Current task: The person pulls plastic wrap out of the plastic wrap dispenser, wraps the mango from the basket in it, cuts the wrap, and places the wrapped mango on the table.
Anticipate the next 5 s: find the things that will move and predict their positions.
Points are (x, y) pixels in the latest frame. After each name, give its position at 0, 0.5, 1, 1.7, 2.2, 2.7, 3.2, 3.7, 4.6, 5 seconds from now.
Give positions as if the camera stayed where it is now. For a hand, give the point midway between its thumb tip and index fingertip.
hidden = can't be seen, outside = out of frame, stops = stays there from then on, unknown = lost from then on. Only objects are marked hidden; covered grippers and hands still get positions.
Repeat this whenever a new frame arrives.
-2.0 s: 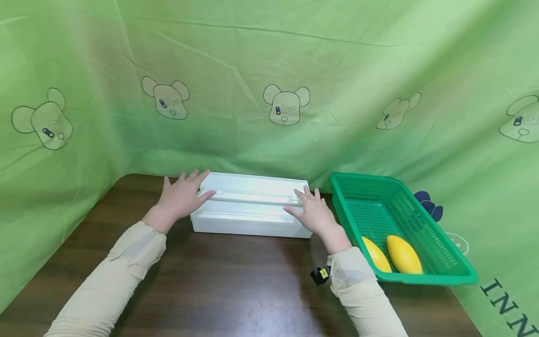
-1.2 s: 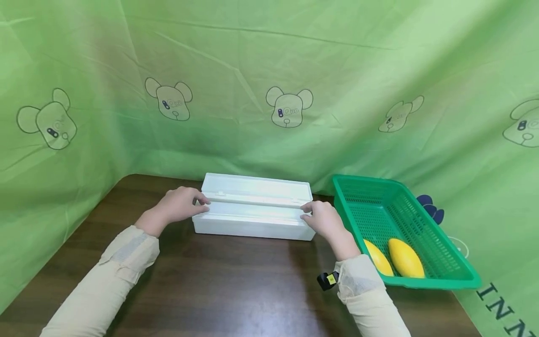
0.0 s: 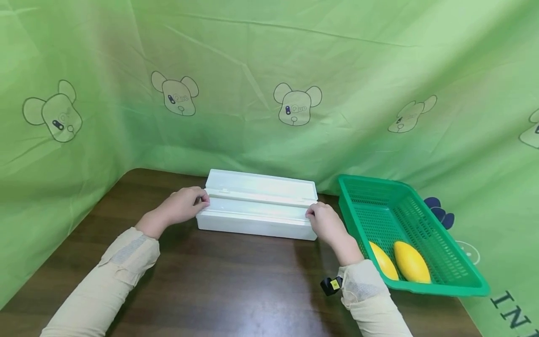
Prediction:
clear plastic wrap: (258, 209) (258, 205) (258, 202) (259, 199) (260, 199) (259, 200) (260, 202) (259, 212) (257, 242) (255, 246)
left hand: (211, 206) (208, 201) (207, 196) (204, 191) (202, 187) (199, 189) (197, 192) (193, 210) (196, 262) (196, 266)
right hand: (314, 218) (316, 213) (320, 208) (324, 202) (327, 201) (330, 201) (334, 203) (335, 218) (322, 270) (317, 276)

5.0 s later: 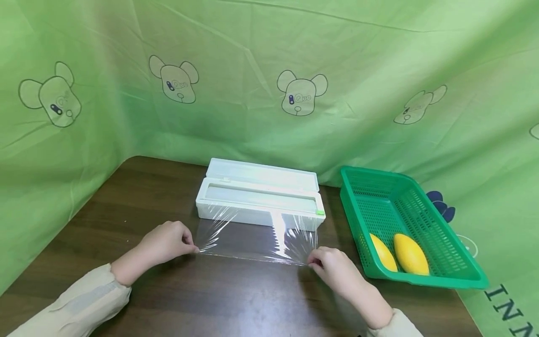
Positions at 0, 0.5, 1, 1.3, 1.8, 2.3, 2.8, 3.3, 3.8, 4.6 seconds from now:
clear plastic wrap: (255, 237) (255, 237) (255, 237) (255, 232) (261, 215) (262, 201) (262, 197) (261, 203) (256, 235) (254, 249)
left hand: (197, 255) (197, 253) (198, 255) (194, 246) (195, 214) (196, 192) (194, 184) (188, 196) (182, 259) (191, 279)
right hand: (316, 267) (311, 265) (312, 268) (320, 262) (334, 233) (339, 205) (342, 197) (348, 208) (338, 268) (314, 293)

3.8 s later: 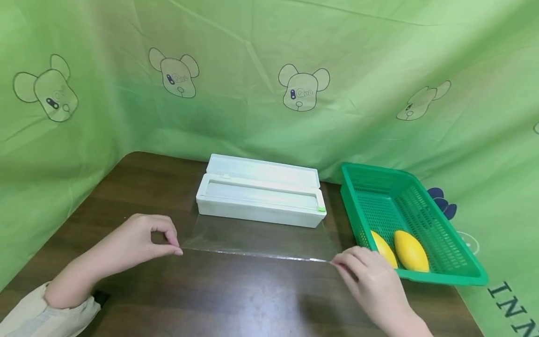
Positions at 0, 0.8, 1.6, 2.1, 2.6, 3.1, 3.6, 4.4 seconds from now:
clear plastic wrap: (258, 232) (255, 246) stops
yellow mango: (384, 249) (384, 249) (384, 249) (384, 249) (384, 247) (381, 243) (380, 242) (388, 229)
left hand: (183, 256) (192, 276) (193, 273) (193, 272) (192, 271) (193, 272) (195, 272) (198, 267)
right hand: (340, 265) (315, 290) (321, 294) (361, 268) (388, 243) (387, 241) (387, 241) (393, 227)

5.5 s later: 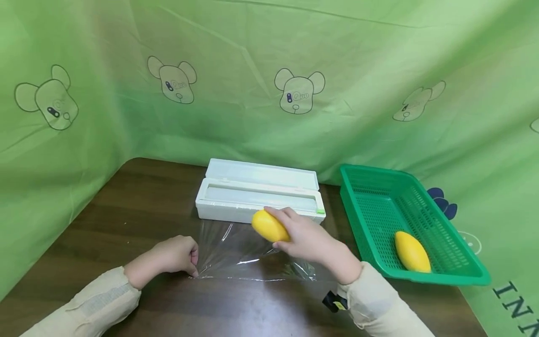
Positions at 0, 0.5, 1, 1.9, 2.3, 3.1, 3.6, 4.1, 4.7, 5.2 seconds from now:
clear plastic wrap: (250, 252) (246, 248) (246, 244) (256, 240) (260, 236) (261, 237) (262, 237) (265, 241) (271, 244) (270, 240)
yellow mango: (271, 227) (256, 243) (254, 244) (254, 245) (254, 247) (255, 247) (255, 247) stops
left hand: (197, 274) (197, 274) (195, 270) (224, 242) (260, 229) (266, 231) (268, 230) (264, 240) (263, 241) (257, 238)
right hand: (275, 229) (263, 247) (262, 248) (261, 249) (261, 251) (265, 253) (267, 254) (270, 250) (309, 277) (316, 256)

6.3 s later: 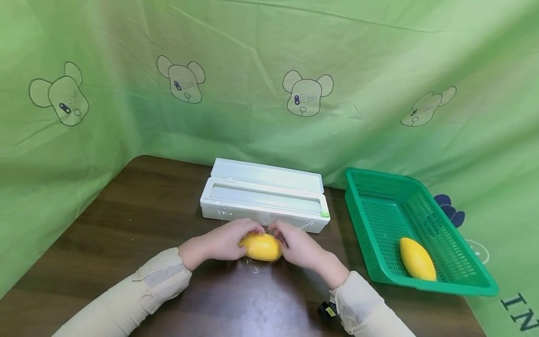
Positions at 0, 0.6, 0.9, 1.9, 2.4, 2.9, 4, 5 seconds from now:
clear plastic wrap: (264, 238) (263, 233) (263, 232) (264, 223) (266, 221) (271, 223) (271, 222) (267, 217)
yellow mango: (261, 247) (259, 243) (262, 243) (264, 235) (266, 231) (271, 228) (269, 226) (267, 220)
left hand: (259, 243) (260, 245) (258, 243) (257, 228) (253, 215) (269, 236) (266, 226) (268, 222)
right hand: (280, 238) (270, 247) (272, 244) (278, 233) (282, 228) (285, 222) unknown

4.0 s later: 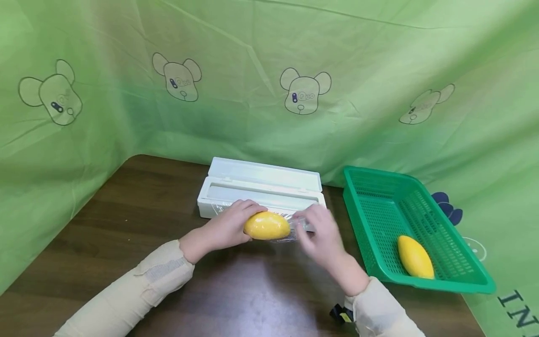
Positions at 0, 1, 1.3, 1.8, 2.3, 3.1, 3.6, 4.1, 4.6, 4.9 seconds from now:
left hand: (264, 225) (266, 221) (263, 217) (258, 213) (257, 217) (255, 220) (254, 223) (256, 224) (257, 224) (256, 234)

